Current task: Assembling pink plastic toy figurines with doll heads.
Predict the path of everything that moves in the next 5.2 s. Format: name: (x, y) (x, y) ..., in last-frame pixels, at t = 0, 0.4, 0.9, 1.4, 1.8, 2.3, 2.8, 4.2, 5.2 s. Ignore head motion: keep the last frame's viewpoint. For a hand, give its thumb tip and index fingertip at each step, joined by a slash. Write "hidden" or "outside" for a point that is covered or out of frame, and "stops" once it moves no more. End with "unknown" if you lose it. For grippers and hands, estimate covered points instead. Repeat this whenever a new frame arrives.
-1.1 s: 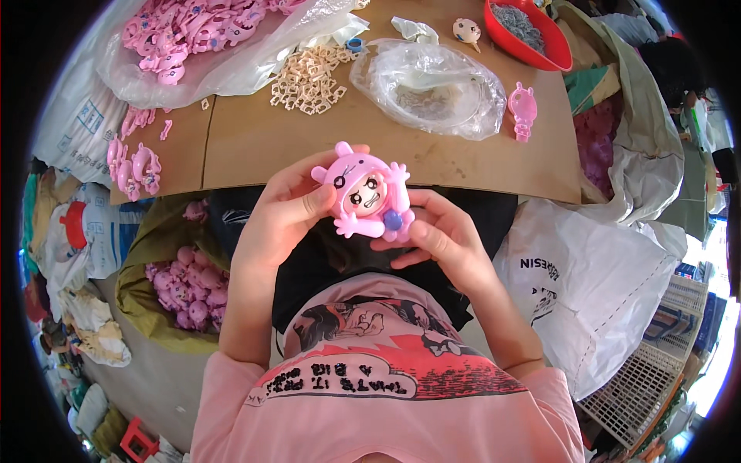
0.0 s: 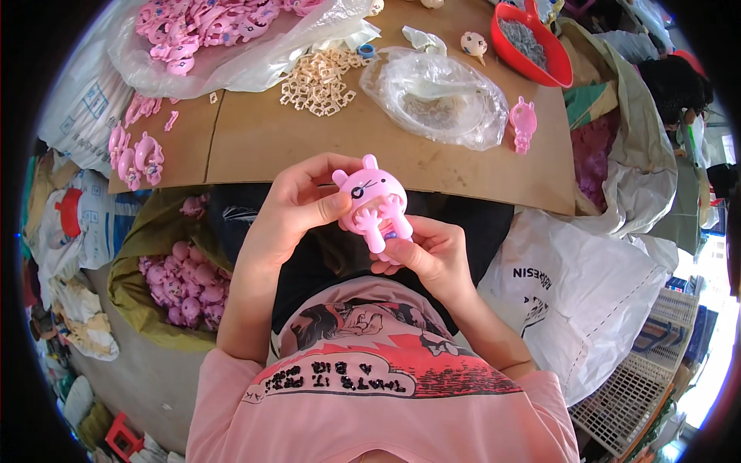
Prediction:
pink toy figurine with doll face: (374, 208) (367, 208) (353, 206) (358, 208) (341, 192) (370, 216) (373, 237) (385, 217) (438, 178)
left hand: (350, 196)/(362, 168) (337, 194)/(350, 167) (321, 191)/(334, 165) (332, 198)/(345, 172) (308, 196)/(321, 149) (346, 256)/(353, 176) (351, 264)/(361, 202) (366, 246)/(371, 171) (369, 212)/(350, 106)
right hand: (385, 242)/(376, 229) (381, 242)/(369, 225) (373, 243)/(359, 219) (375, 239)/(373, 228) (393, 231)/(380, 190) (401, 248)/(406, 196) (399, 272)/(410, 225) (383, 253)/(391, 177) (456, 191)/(433, 135)

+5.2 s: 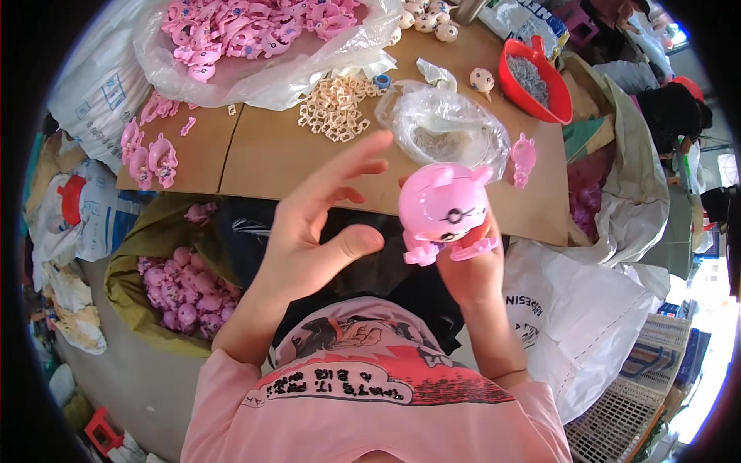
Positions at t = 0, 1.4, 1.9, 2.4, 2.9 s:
pink toy figurine with doll face: (446, 211) (395, 253) (391, 259) (180, 257) hidden
left hand: (388, 240)/(374, 140) (393, 288)/(406, 216) (372, 281)/(397, 226) (175, 256)/(165, 243) (147, 285)/(140, 289)
right hand: (463, 225)/(442, 170) (424, 261)/(431, 249) (415, 268)/(419, 260) (409, 199)/(414, 160) (332, 221)/(320, 195)

